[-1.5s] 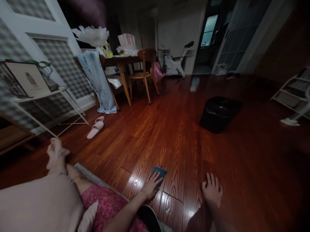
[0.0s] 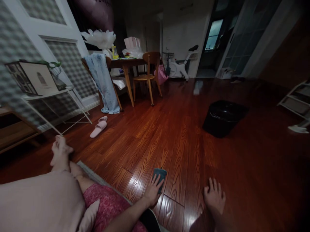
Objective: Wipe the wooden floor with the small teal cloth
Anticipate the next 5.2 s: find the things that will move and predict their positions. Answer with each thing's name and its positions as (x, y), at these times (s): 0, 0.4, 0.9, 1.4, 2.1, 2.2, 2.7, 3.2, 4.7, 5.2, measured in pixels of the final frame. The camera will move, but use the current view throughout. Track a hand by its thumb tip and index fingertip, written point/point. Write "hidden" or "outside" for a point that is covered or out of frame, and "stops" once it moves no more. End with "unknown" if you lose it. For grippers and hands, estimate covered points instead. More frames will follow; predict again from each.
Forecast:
small teal cloth: (158, 180) (139, 167) (155, 176) (144, 168) (166, 184) (172, 186) (160, 150) (167, 142) (166, 167) (161, 171)
left hand: (160, 193)/(164, 179) (142, 175)/(143, 165) (156, 189)/(160, 175) (145, 177)/(148, 167) (164, 196)/(171, 185) (168, 199)/(177, 188) (162, 157)/(164, 151) (172, 147)/(170, 141) (169, 177)/(171, 166) (161, 182)/(165, 171)

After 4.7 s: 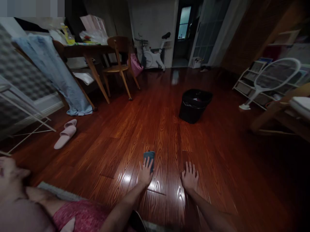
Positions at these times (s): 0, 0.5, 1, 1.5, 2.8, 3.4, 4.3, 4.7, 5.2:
small teal cloth: (149, 161) (144, 167) (141, 171) (131, 168) (135, 172) (124, 170) (126, 169) (138, 173) (137, 170)
left hand: (153, 171)/(153, 159) (144, 178)/(148, 166) (146, 182)/(146, 169) (135, 176)/(135, 166) (140, 181)/(139, 170) (129, 176)/(128, 166) (130, 176)/(130, 166) (144, 183)/(143, 171) (140, 180)/(141, 168)
right hand: (185, 171)/(187, 163) (185, 170)/(186, 161) (180, 166)/(188, 161) stops

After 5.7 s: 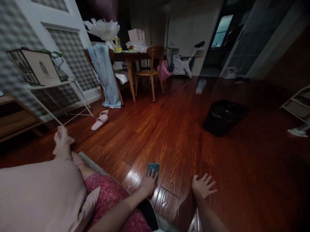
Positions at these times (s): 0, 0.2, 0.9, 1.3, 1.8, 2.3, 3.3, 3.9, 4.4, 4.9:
small teal cloth: (153, 173) (167, 182) (140, 162) (169, 174) (127, 160) (173, 186) (169, 179) (135, 160) (165, 176) (137, 161)
left hand: (157, 185)/(157, 173) (168, 199)/(171, 186) (144, 170)/(143, 161) (167, 186)/(173, 176) (132, 164)/(130, 157) (170, 202)/(177, 190) (167, 194)/(172, 182) (139, 166)/(138, 159) (163, 188)/(169, 178) (141, 168)/(140, 159)

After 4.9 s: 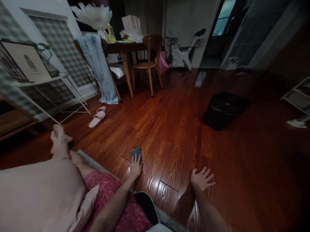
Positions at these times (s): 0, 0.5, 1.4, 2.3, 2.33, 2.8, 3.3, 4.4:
small teal cloth: (137, 157) (160, 166) (148, 158) (159, 167) (160, 166) (129, 156) (151, 160) (132, 154)
left hand: (140, 163)/(140, 155) (159, 176)/(163, 166) (149, 167)/(151, 157) (160, 178)/(164, 167) (159, 177)/(162, 166) (134, 161)/(132, 154) (151, 169)/(154, 160) (136, 160)/(136, 153)

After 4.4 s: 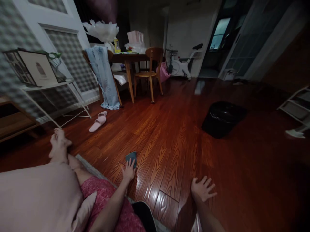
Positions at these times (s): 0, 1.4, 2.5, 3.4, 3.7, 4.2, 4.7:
small teal cloth: (131, 160) (147, 166) (148, 172) (157, 178) (162, 178) (180, 189) (179, 192)
left hand: (135, 167)/(135, 160) (148, 177)/(151, 166) (152, 182)/(153, 171) (149, 191)/(152, 176) (146, 193)/(150, 179) stops
right hand: (198, 179)/(207, 176) (189, 176)/(191, 168) (190, 176)/(191, 167) (165, 181)/(164, 170) (157, 189)/(157, 177) (172, 198)/(176, 185) (170, 200)/(173, 186)

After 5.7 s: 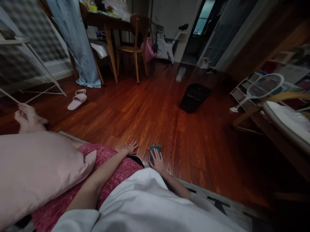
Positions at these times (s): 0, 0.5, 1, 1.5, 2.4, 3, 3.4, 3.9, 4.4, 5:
small teal cloth: (155, 154) (153, 145) (166, 147) (162, 153) (161, 155) (156, 142) (153, 154) (152, 146) (157, 143) (162, 154)
right hand: (149, 161)/(150, 151) (147, 149)/(149, 142) (159, 150)/(163, 142) (155, 158)/(157, 149) (154, 160)/(156, 150) (149, 145)/(152, 138) (148, 161)/(148, 151) (145, 151)/(147, 143) (151, 147)/(153, 139) (156, 159)/(157, 150)

